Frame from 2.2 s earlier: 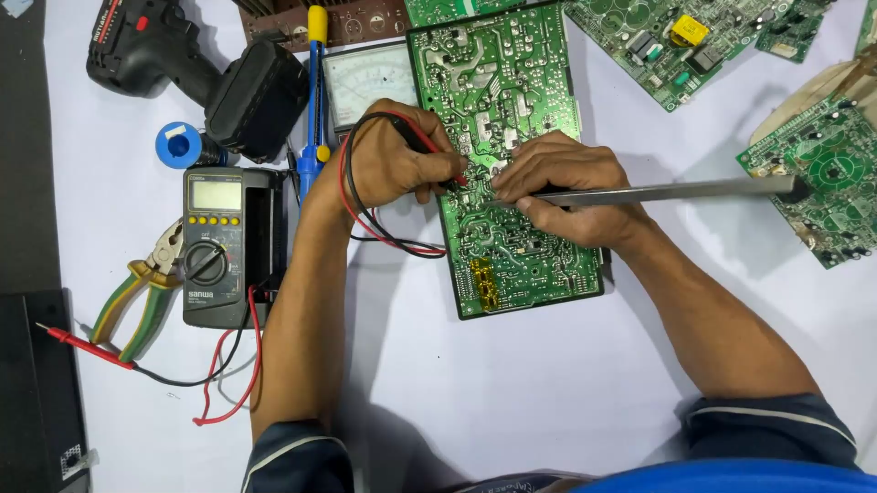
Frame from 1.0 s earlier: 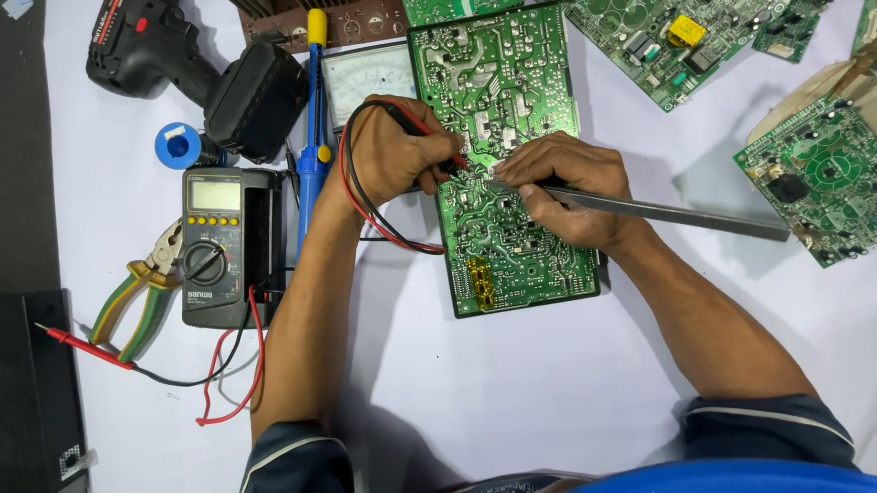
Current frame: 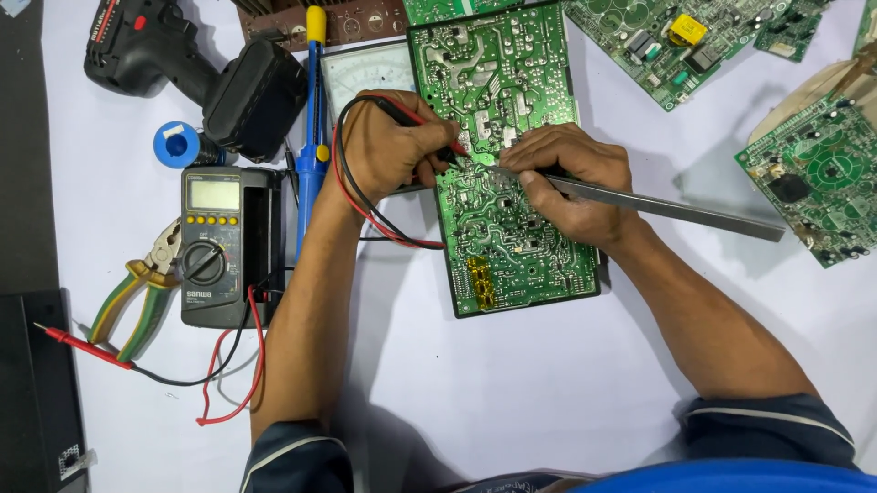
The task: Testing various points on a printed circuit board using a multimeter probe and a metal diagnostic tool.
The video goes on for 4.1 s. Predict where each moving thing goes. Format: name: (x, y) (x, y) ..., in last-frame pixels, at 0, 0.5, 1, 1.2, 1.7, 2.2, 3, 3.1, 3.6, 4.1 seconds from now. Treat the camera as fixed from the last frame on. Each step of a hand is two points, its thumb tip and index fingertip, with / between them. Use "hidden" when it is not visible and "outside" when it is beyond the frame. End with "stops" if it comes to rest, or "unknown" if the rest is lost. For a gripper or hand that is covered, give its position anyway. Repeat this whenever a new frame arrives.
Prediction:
red and black multimeter probes: (414, 120) (413, 121) (395, 107) (393, 106) (390, 103) (389, 100) (391, 104) stops
long metal tweezers: (636, 201) (637, 193) (630, 189) (625, 192) (627, 184) (625, 182) (627, 180) (629, 178) (640, 174) (633, 176)
left hand: (461, 126)/(445, 144) (457, 131)/(446, 147) (436, 100)/(429, 121) (433, 101)/(431, 121) (430, 93)/(420, 111) (426, 89)/(424, 105) (428, 89)/(439, 112) (428, 92)/(430, 114) (431, 89)/(424, 111) (433, 83)/(430, 109)
right hand: (520, 170)/(515, 170) (515, 171)/(511, 168) (520, 152)/(516, 144) (522, 148)/(519, 136) (529, 143)/(529, 131) (527, 141)/(526, 127) (523, 143)/(519, 131) (530, 139)/(523, 130) (544, 126)/(538, 109) (537, 128)/(533, 114)

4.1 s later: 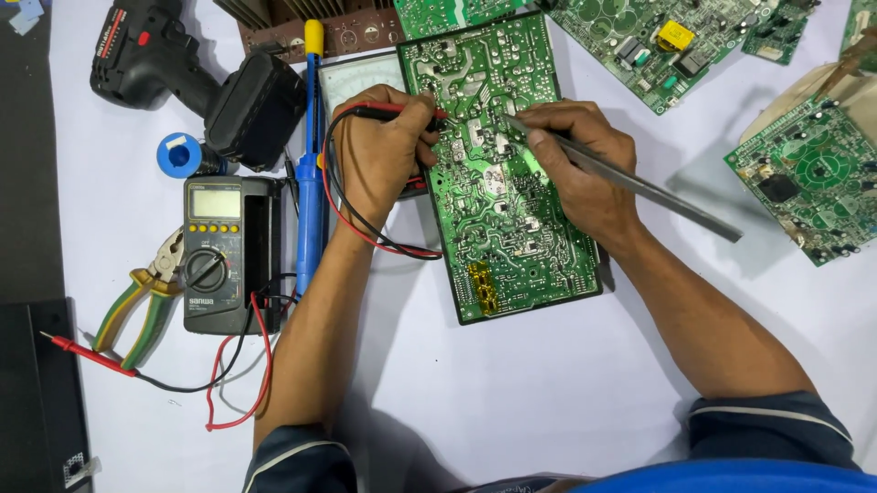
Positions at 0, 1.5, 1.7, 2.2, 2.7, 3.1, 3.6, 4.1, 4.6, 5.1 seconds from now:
red and black multimeter probes: (393, 112) (391, 112) (392, 117) (394, 112) (433, 132) (440, 138) (446, 141) (445, 141) (448, 144) (453, 148)
long metal tweezers: (625, 179) (616, 197) (622, 196) (618, 189) (654, 157) (655, 146) (656, 141) (664, 138) (658, 145) (663, 126)
left hand: (428, 93)/(427, 118) (426, 101)/(426, 120) (428, 108)/(427, 125) (430, 101)/(429, 119) (473, 130)/(463, 142) (479, 138)/(473, 147) (484, 136)/(476, 150) (484, 139)/(478, 150) (489, 141)/(480, 155) (497, 154)/(488, 163)
right hand: (531, 135)/(526, 121) (529, 140)/(527, 132) (529, 145)/(528, 142) (541, 134)/(538, 128) (539, 152)/(538, 148) (538, 156)/(539, 151) (537, 155)/(539, 151) (540, 159)/(542, 155) (536, 157)/(538, 153) (544, 172)/(545, 168)

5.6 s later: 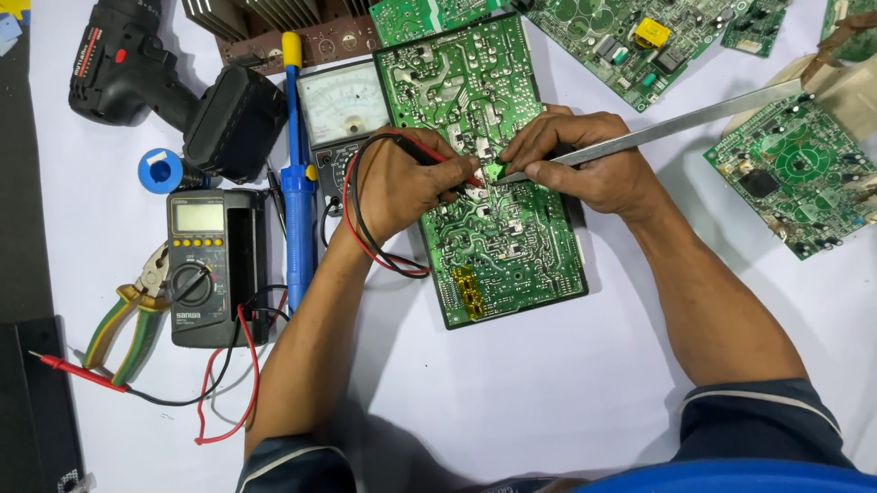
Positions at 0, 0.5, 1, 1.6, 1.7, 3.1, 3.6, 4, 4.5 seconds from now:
red and black multimeter probes: (437, 157) (438, 162) (457, 169) (448, 162) (450, 165) (446, 157) (447, 160) (448, 161) (436, 168)
long metal tweezers: (648, 133) (647, 130) (668, 123) (663, 126) (663, 130) (669, 127) (665, 127) (662, 129) (648, 138)
left hand: (479, 165)/(469, 176) (483, 172)/(470, 182) (497, 171)/(489, 180) (483, 162)/(477, 172) (487, 168)/(480, 179) (483, 156)/(477, 170) (484, 160)/(478, 174) (485, 164)/(479, 175) (478, 180)/(466, 192)

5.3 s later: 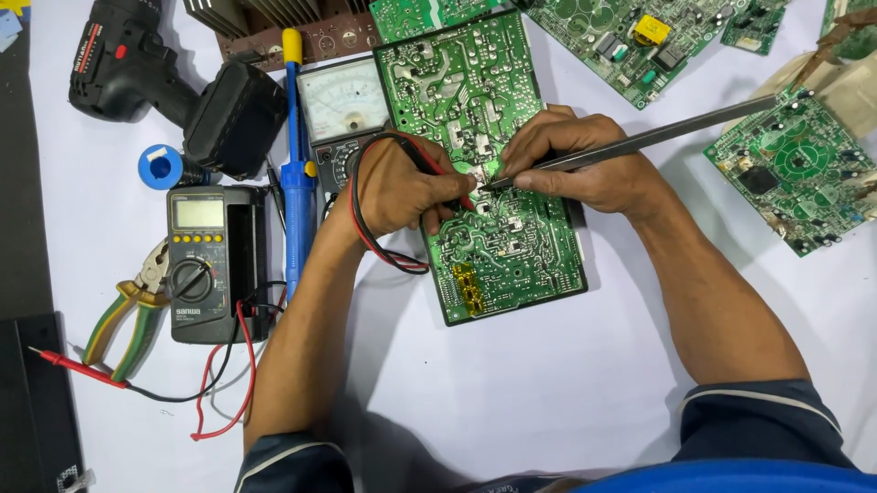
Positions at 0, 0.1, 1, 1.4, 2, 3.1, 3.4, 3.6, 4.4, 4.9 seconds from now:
red and black multimeter probes: (432, 168) (425, 158) (427, 168) (428, 166) (417, 160) (460, 165) (512, 208) (523, 200) (429, 161) (394, 218)
long metal tweezers: (629, 144) (627, 140) (625, 142) (637, 139) (637, 132) (676, 254) (470, 415) (443, 443) (609, 361) (610, 257)
large green circuit board with black rim: (482, 167) (482, 167) (482, 167) (482, 167) (481, 167) (484, 187) stops
left hand: (471, 187)/(460, 194) (465, 171)/(454, 181) (464, 187)/(455, 195) (467, 182)/(458, 191) (457, 177)/(448, 186) (470, 118)/(452, 134) (500, 146)/(494, 139) (501, 146)/(499, 137) (459, 141)/(449, 138) (431, 204)/(427, 190)
right hand: (511, 184)/(517, 177) (513, 191)/(520, 185) (511, 193)/(515, 187) (519, 191)/(527, 190) (523, 193)/(528, 192) (613, 227)/(544, 189) (385, 385)/(385, 361) (356, 424)/(350, 396) (495, 364)/(484, 318) (523, 210)/(524, 200)

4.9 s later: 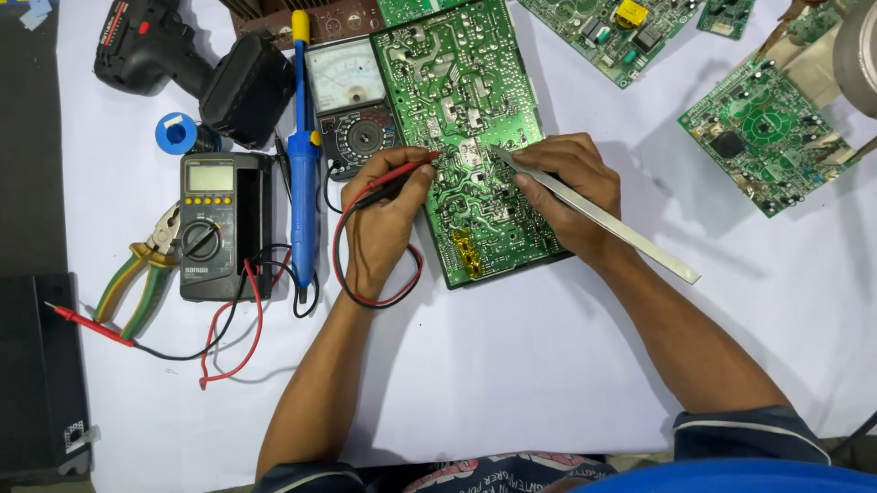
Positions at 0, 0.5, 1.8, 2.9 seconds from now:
red and black multimeter probes: (395, 181) (389, 178) (389, 178) (378, 220)
long metal tweezers: (596, 214) (617, 198) (575, 170) (598, 194)
left hand: (429, 166)/(426, 154) (416, 160)/(425, 157) (407, 153)/(401, 140) outside
right hand: (515, 172)/(517, 162) (527, 165)/(528, 162) (534, 161)/(533, 164) (515, 172)/(512, 154)

